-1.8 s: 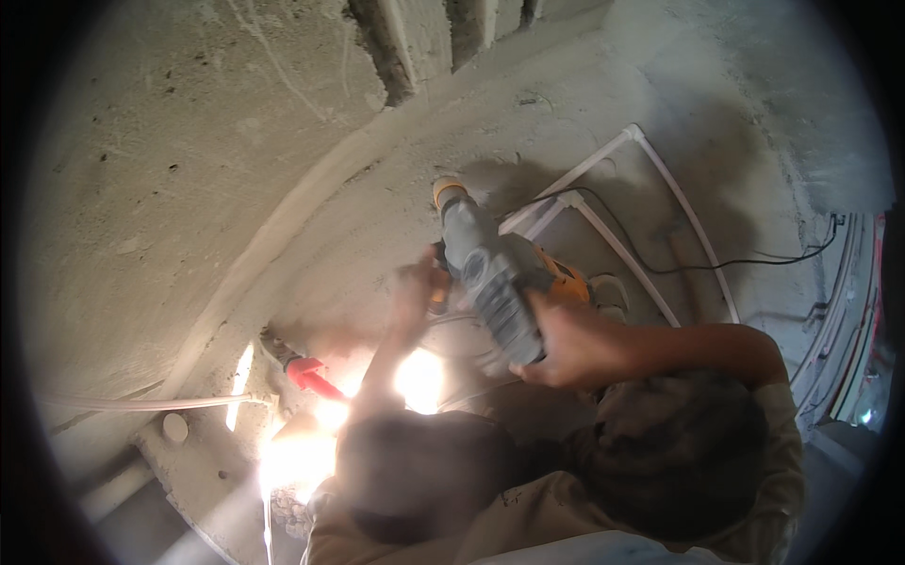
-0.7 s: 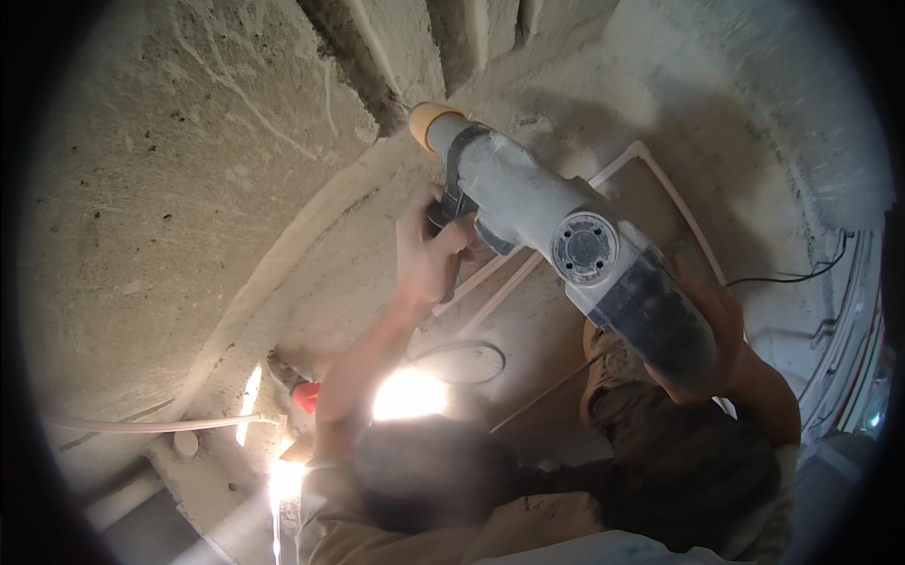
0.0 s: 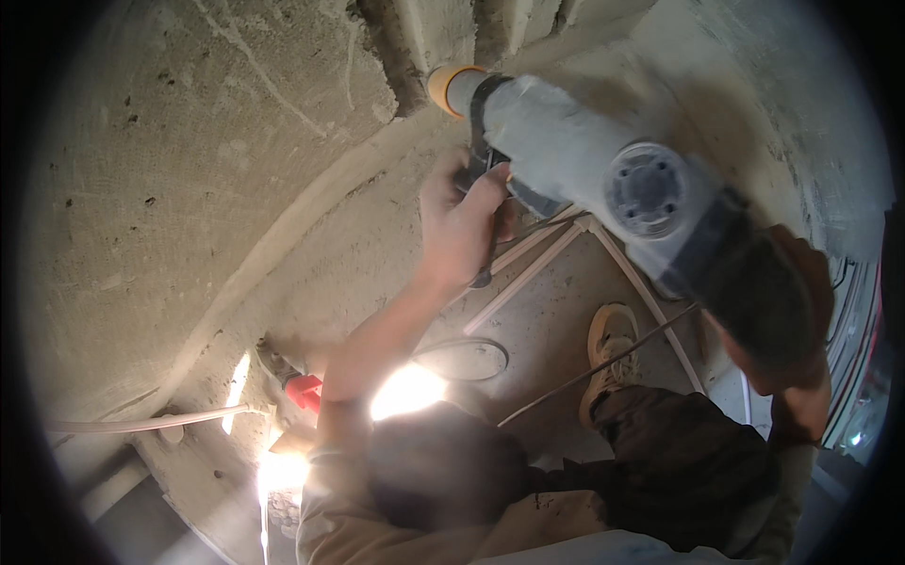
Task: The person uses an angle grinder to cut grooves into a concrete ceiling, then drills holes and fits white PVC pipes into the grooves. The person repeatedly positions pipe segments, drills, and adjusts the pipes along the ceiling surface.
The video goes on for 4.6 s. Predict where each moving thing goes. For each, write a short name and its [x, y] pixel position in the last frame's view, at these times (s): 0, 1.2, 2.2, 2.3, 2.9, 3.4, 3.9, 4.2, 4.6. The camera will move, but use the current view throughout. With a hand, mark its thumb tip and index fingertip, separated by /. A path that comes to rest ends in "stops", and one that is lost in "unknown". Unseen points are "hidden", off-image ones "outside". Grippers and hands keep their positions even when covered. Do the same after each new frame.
grey and orange rotary hammer drill: [615, 184] [616, 195] [630, 208] [627, 183] [629, 166] [621, 252] [655, 218] [641, 190] [637, 180]
left hand: [499, 169]/[496, 178] [493, 168]/[490, 175] [503, 185]/[497, 190] [493, 172]/[496, 175] [495, 166]/[497, 170] [534, 227]/[520, 228] [549, 215]/[531, 212] [534, 186]/[522, 185] [527, 175]/[515, 176]
right hand: [722, 322]/[728, 246] [733, 318]/[750, 245] [756, 314]/[767, 272] [758, 301]/[767, 261] [756, 243]/[759, 202] [755, 303]/[768, 256] [757, 328]/[776, 279] [749, 302]/[766, 247] [749, 297]/[767, 238]

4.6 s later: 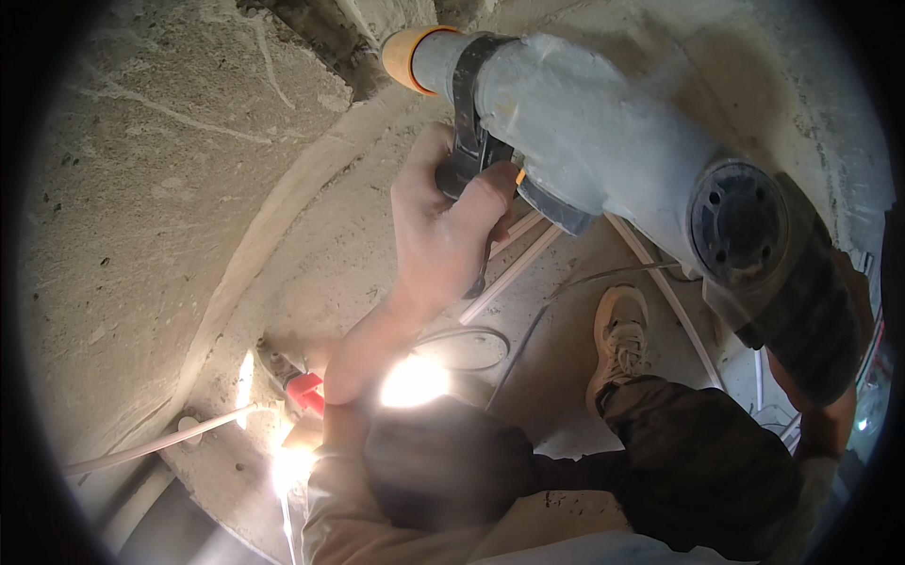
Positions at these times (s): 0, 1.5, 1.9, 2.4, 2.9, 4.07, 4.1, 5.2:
grey and orange rotary hammer drill: [651, 169] [652, 114] [679, 143] [666, 83] [682, 139] [677, 133] [669, 131] [679, 146]
left hand: [507, 167]/[494, 165] [495, 148]/[485, 150] [545, 164]/[524, 171] [495, 124]/[486, 132] [535, 165]/[518, 167] [520, 150]/[504, 151] [515, 147]/[500, 148] [495, 151]/[490, 152]
right hand: [774, 313]/[803, 250] [801, 257]/[820, 194] [812, 252]/[830, 192] [817, 237]/[832, 178] [815, 251]/[832, 196] [816, 255]/[834, 204] [816, 254]/[834, 203] [834, 292]/[857, 250]

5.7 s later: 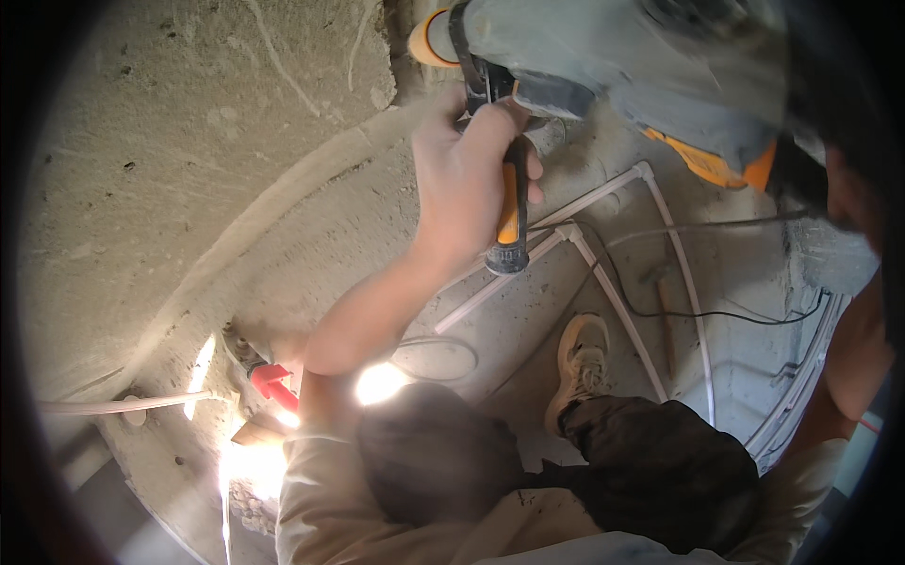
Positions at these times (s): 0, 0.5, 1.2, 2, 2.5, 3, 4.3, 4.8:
grey and orange rotary hammer drill: [672, 64] [652, 177] [640, 163] [609, 212] [621, 221] [613, 211] [647, 159] [646, 121]
left hand: [507, 105]/[514, 109] [524, 172]/[519, 170] [520, 160]/[515, 159] [490, 188]/[479, 190] [505, 194]/[492, 196] [497, 175]/[487, 176] [538, 161]/[521, 167] [531, 137]/[520, 149]
right hand: [780, 212]/[784, 153] [770, 268]/[785, 205] [766, 270]/[771, 207] [689, 327]/[704, 255] [700, 344]/[720, 268] [704, 320]/[716, 252] [759, 250]/[773, 200] [756, 186]/[761, 136]

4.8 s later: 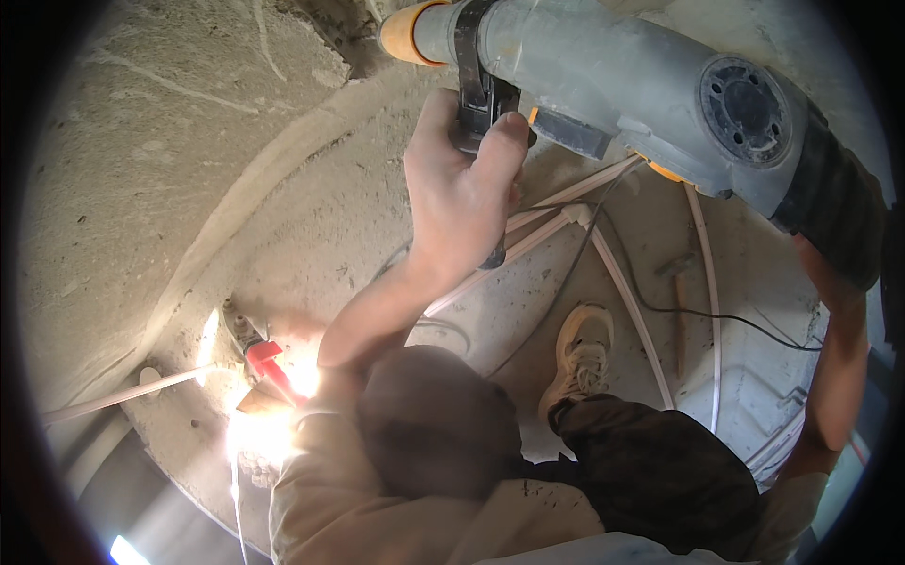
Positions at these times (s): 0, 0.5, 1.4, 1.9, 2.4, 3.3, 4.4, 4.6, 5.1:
grey and orange rotary hammer drill: [676, 102] [683, 129] [673, 99] [658, 194] [676, 238] [696, 229] [537, 302] [497, 306] [535, 313]
left hand: [510, 118]/[499, 131] [547, 142]/[516, 156] [523, 116]/[512, 125] [513, 186]/[491, 188] [501, 209]/[478, 204] [535, 215]/[534, 189] [421, 222]/[415, 212] [394, 209]/[393, 202] [418, 228]/[416, 218]
right hand: [805, 204]/[823, 148] [807, 229]/[827, 184] [805, 204]/[825, 145] [767, 352]/[803, 306] [765, 381]/[808, 347] [789, 362]/[837, 311] [569, 483]/[635, 389] [510, 500]/[609, 410] [571, 469]/[627, 408]

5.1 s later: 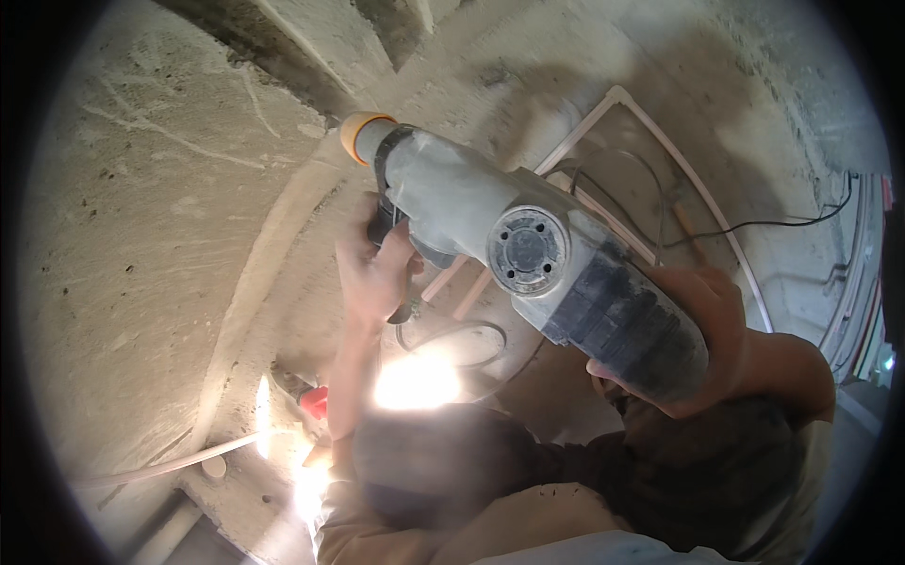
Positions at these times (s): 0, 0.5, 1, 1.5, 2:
grey and orange rotary hammer drill: [516, 240] [509, 214] [595, 274] [470, 328] [439, 351]
left hand: [409, 216]/[408, 214] [393, 199]/[394, 192] [488, 325]/[465, 287] [399, 375]/[390, 340] [448, 354]/[426, 328]
right hand: [606, 377]/[619, 277] [589, 367]/[597, 269] [682, 271]/[671, 242] [537, 324]/[526, 316] [567, 279]/[578, 272]

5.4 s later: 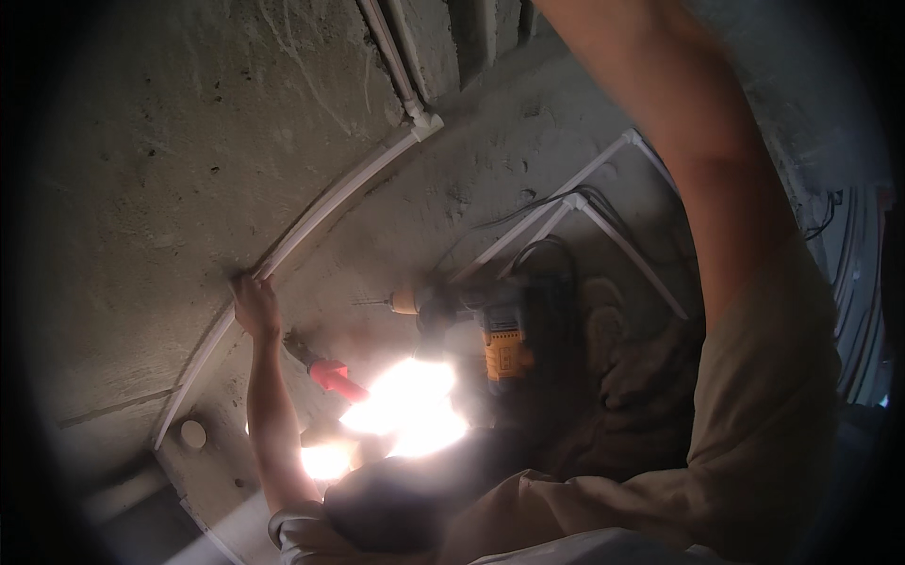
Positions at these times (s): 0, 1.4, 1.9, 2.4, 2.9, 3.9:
long white PVC pipe assembly with tee fitting: [332, 198] [333, 201] [326, 205] [346, 187] [344, 190] [304, 230]
left hand: [269, 276]/[253, 280] [277, 258]/[286, 250] [274, 259]/[279, 253] [267, 262]/[278, 252] [267, 263]/[285, 251] [283, 248]/[293, 249]
right hand: outside [425, 117]/[426, 129] [429, 108]/[424, 116] [420, 105]/[422, 113] [418, 102]/[417, 112] [442, 93]/[439, 102]

